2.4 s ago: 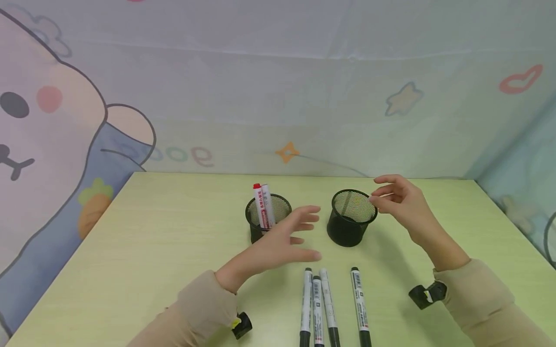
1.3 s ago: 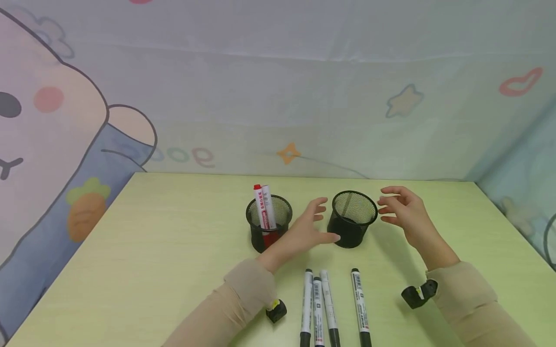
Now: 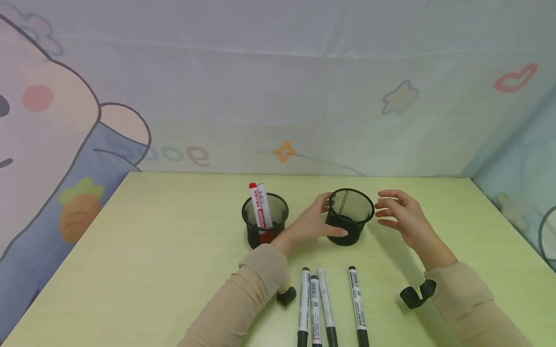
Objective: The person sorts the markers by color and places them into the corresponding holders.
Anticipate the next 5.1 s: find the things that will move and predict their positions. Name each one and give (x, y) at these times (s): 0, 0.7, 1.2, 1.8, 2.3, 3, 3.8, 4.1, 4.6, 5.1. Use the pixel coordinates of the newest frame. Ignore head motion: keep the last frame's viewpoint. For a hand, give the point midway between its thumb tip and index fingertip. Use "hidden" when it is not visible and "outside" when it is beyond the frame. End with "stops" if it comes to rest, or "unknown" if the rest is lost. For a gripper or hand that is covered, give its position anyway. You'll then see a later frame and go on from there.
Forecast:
black-capped marker with black end: (358, 308) (358, 308) (358, 308) (358, 308) (358, 308) (358, 308) (364, 308) (371, 308) (370, 305) (365, 297)
right hand: (371, 195) (370, 204) (371, 216) (363, 236) (350, 253) (349, 268) (347, 279) (348, 279) (349, 274) (347, 263)

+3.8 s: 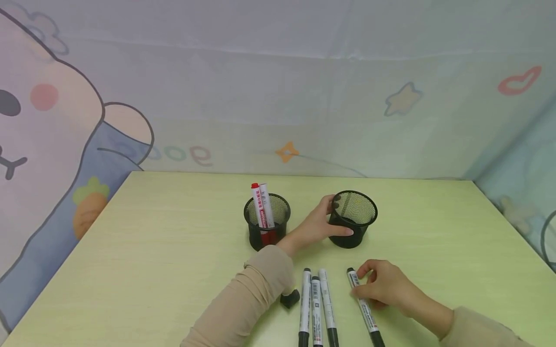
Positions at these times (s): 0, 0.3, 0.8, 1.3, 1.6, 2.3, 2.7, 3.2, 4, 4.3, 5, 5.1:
black-capped marker with black end: (365, 309) (372, 309) (371, 306) (366, 298) (366, 292) (368, 275) (371, 265) (377, 244) (379, 226) (381, 219) (377, 207) (377, 204)
right hand: (348, 279) (349, 280) (350, 275) (349, 264) (350, 258) (355, 244) (358, 235) (366, 217) (372, 201) (374, 195) (372, 184) (372, 182)

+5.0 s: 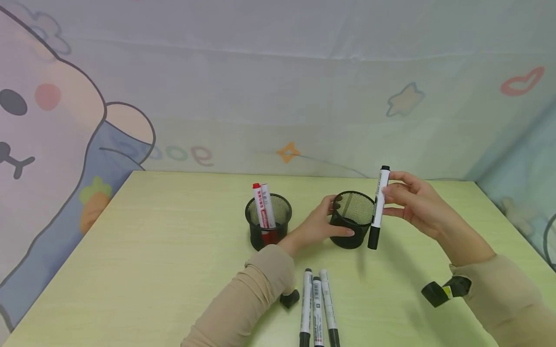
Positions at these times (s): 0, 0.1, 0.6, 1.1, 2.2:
black-capped marker with black end: (379, 207) (378, 205) (378, 197) (372, 193) (362, 190)
right hand: (374, 184) (374, 183) (374, 176) (370, 172) (361, 171)

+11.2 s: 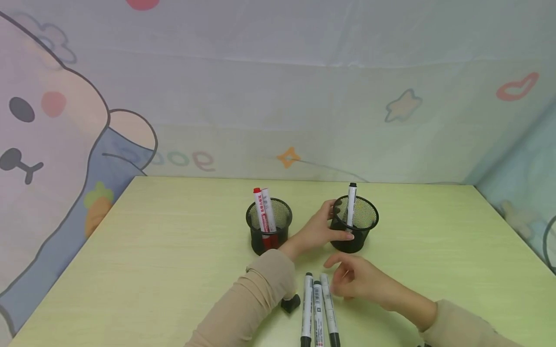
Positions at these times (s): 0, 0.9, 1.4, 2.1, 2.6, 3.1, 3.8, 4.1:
black-capped marker with white end: (329, 312) (329, 312) (330, 313) (339, 312) (341, 311) (343, 306) (344, 303) (344, 300)
right hand: (324, 273) (320, 279) (320, 283) (324, 284) (326, 280) (328, 274) (331, 266) (332, 263)

